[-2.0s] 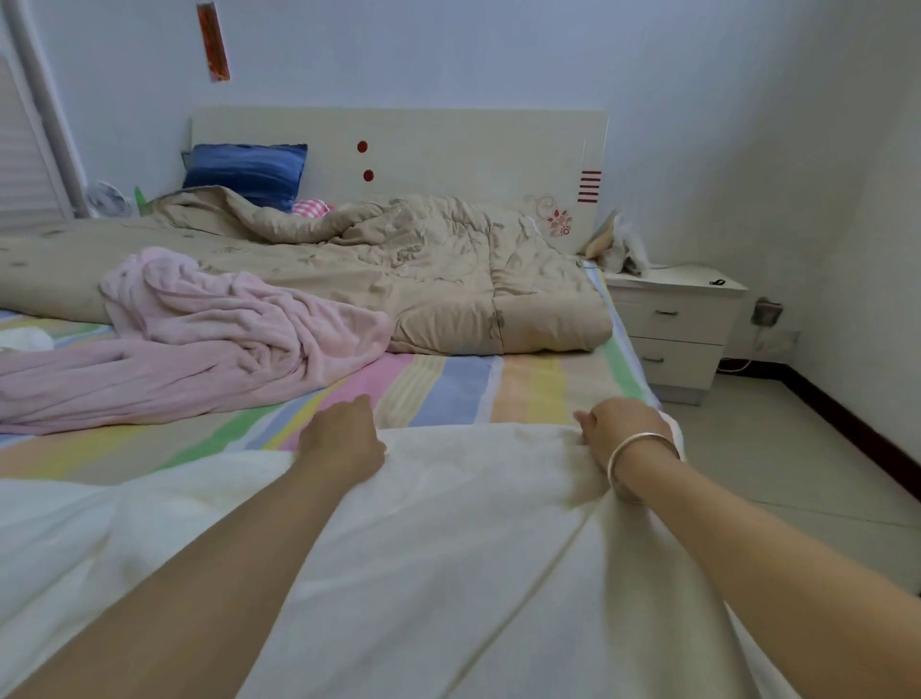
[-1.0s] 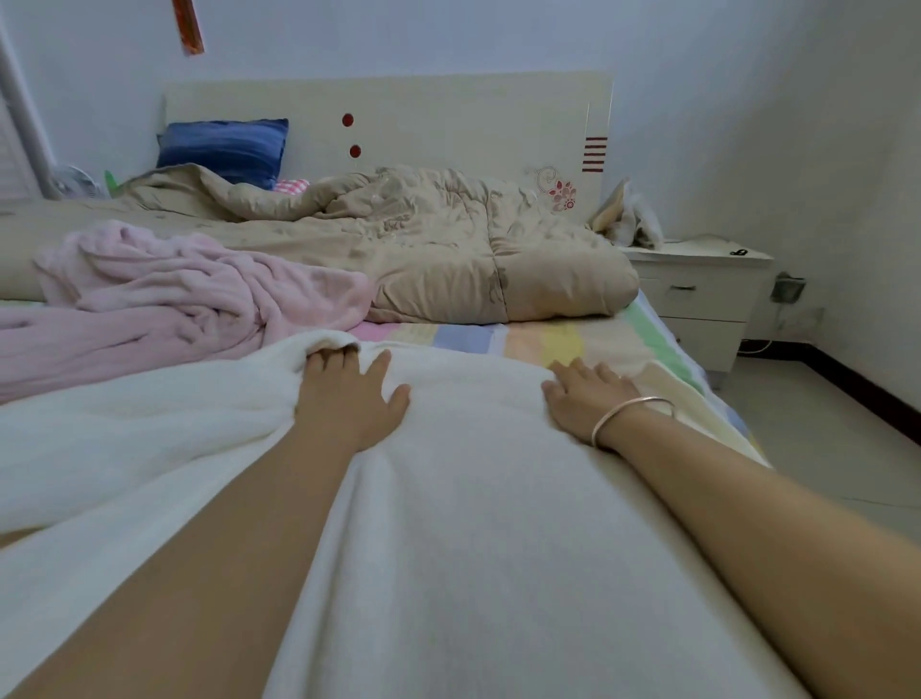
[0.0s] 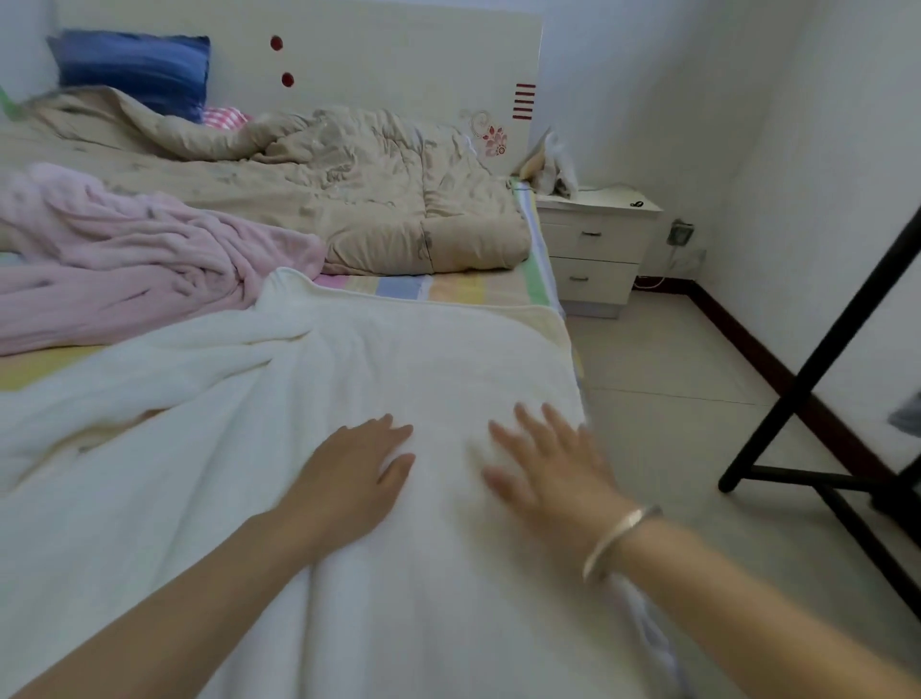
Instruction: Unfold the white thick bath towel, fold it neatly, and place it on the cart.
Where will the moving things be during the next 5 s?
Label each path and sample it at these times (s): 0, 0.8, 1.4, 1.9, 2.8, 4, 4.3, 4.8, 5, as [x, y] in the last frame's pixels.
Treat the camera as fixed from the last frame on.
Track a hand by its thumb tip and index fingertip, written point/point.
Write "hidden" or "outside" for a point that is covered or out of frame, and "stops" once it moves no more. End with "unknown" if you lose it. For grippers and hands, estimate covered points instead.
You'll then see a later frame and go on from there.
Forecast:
white thick bath towel: [288, 461] outside hidden hidden hidden hidden hidden outside outside
right hand: [483, 462]/[488, 414] outside unknown

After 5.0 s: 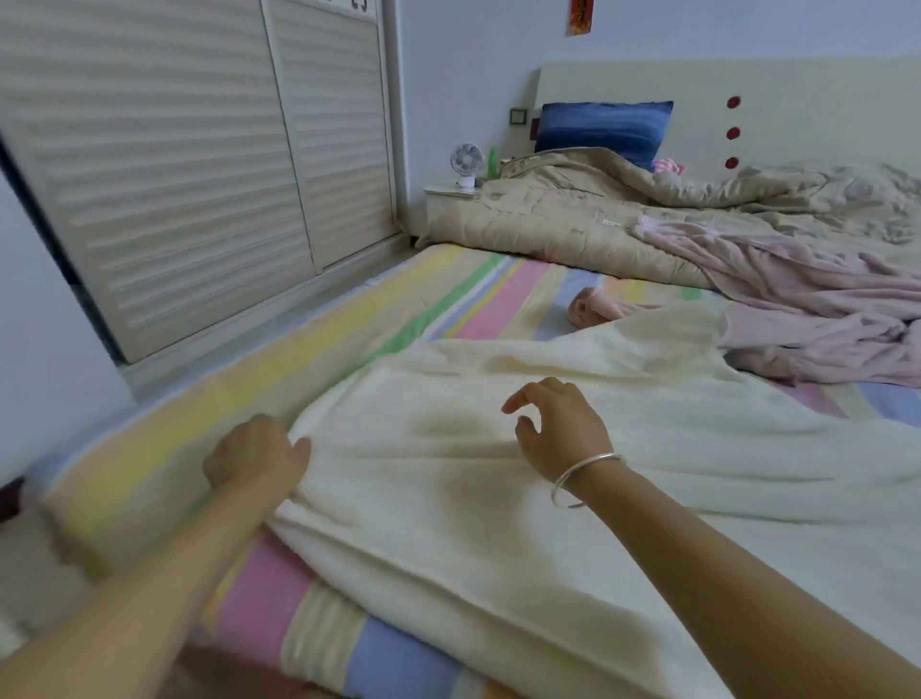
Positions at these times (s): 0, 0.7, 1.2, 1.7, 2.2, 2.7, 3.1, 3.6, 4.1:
white thick bath towel: [691, 497] [547, 446] [488, 475] [432, 463] [354, 419] [358, 406] [375, 432] [556, 521] [819, 624]
left hand: [307, 434]/[268, 441] [328, 398]/[334, 413] [170, 436]/[168, 404] [245, 424]/[228, 425] [222, 416]/[191, 425] [181, 422]/[156, 435] [76, 441]/[73, 445] [403, 499]/[418, 491] outside
right hand: [525, 414]/[505, 404] [429, 420]/[422, 394] [414, 400]/[410, 393] [437, 359]/[439, 356] [327, 341]/[320, 313] [215, 452]/[235, 443] [142, 505]/[157, 485] [490, 664]/[479, 613] outside

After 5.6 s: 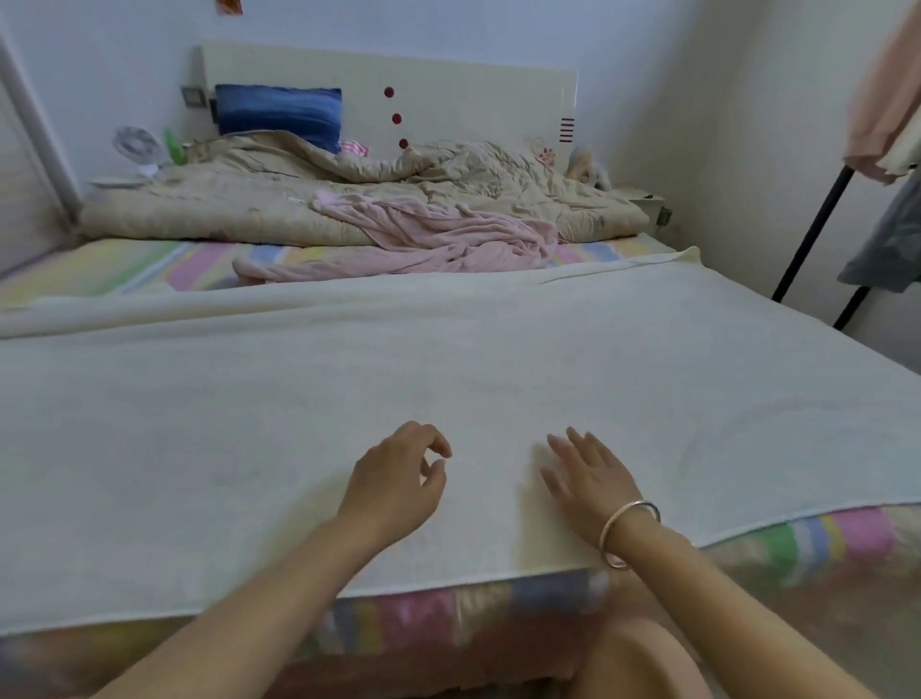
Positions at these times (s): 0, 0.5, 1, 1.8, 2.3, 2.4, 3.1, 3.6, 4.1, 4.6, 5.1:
white thick bath towel: [460, 411] [324, 350] [339, 319] [339, 319] [269, 315] [237, 317] [104, 252] [131, 323] [53, 270] [28, 281] [41, 295]
pink towel: [439, 241] [439, 241] [439, 241] [408, 209] [480, 299] stops
left hand: [442, 459]/[451, 458] [302, 327]/[305, 321] [316, 263]/[325, 253] [318, 215]/[317, 178] [213, 295]/[197, 317] [190, 299]/[173, 320] [74, 251]/[58, 256] [39, 281]/[13, 286] outside outside outside
right hand: [543, 465]/[549, 431] [319, 330]/[339, 320] [411, 268]/[409, 266] [385, 211]/[404, 205] [240, 292]/[256, 307] [216, 293]/[236, 303] [149, 215]/[154, 217] [162, 264]/[178, 264] [91, 245]/[98, 247] [49, 247]/[57, 240] outside

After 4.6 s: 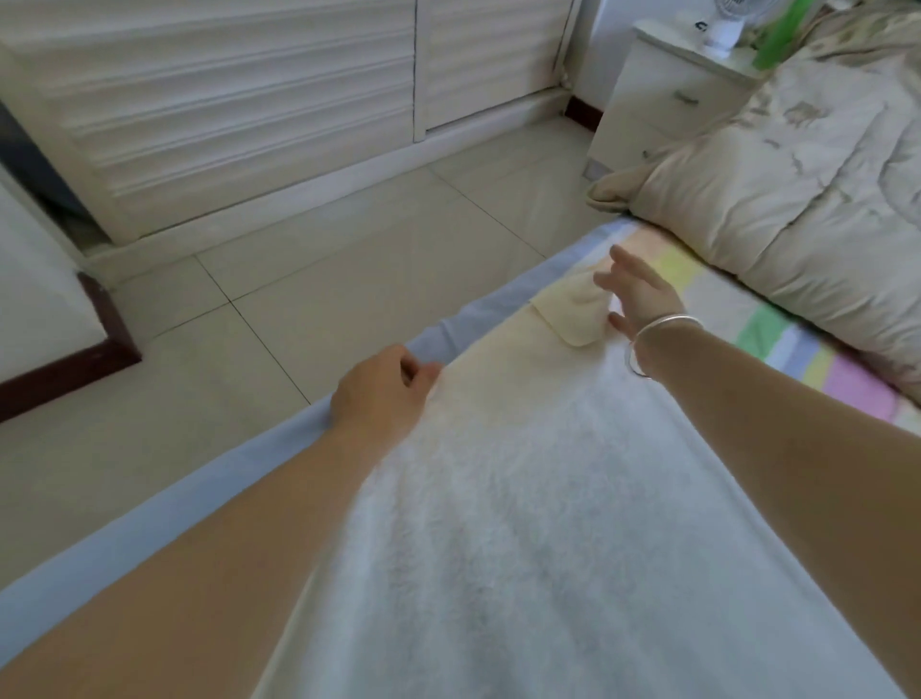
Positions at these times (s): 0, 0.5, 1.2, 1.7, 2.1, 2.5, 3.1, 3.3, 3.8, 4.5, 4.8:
white thick bath towel: [561, 540] [569, 630] outside outside outside outside outside outside outside outside outside
left hand: [432, 358]/[415, 375] [247, 471]/[266, 505] outside outside unknown
right hand: [594, 277]/[607, 250] [341, 505]/[398, 440] outside outside unknown

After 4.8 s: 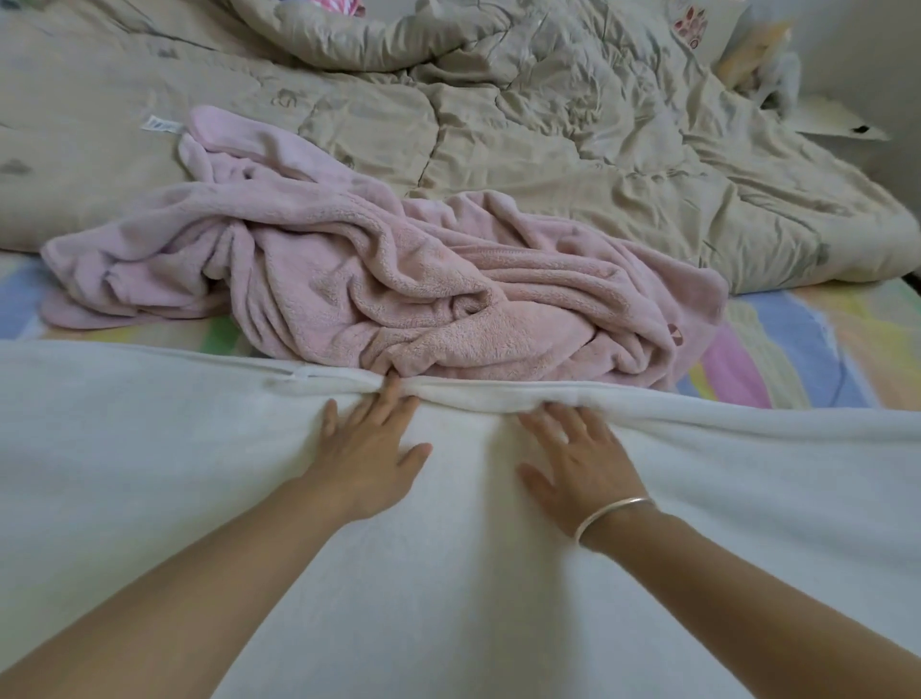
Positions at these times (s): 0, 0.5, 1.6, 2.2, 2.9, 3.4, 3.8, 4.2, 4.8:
white thick bath towel: [460, 548] [471, 570] [591, 570] [589, 584] [570, 569] [578, 564] [568, 560] [576, 557] [100, 689]
left hand: [427, 440]/[413, 390] [452, 412]/[426, 377] [701, 560]/[682, 486] [689, 547]/[673, 481] stops
right hand: [521, 457]/[527, 412] [479, 392]/[524, 353] [746, 540]/[811, 504] [882, 386]/[857, 387] [859, 369]/[863, 368] outside/[909, 368] outside outside [818, 509]/[828, 442]

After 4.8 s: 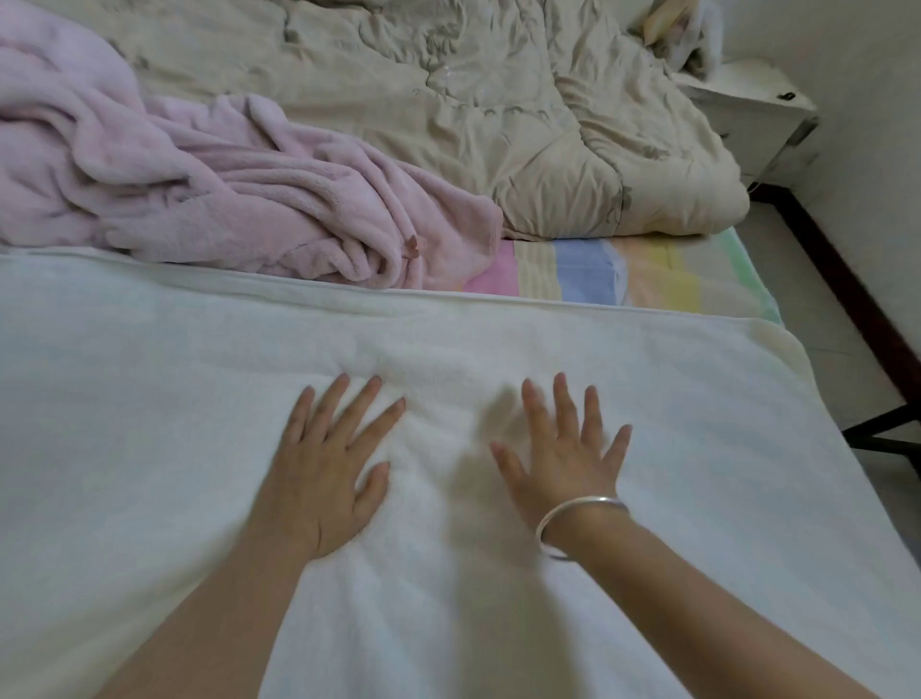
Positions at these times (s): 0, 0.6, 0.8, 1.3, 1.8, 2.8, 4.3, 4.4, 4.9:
white thick bath towel: [417, 504] [417, 504] [417, 504] [417, 504] outside outside outside outside outside
left hand: [379, 463]/[392, 405] outside outside unknown
right hand: [504, 434]/[536, 372] outside outside unknown

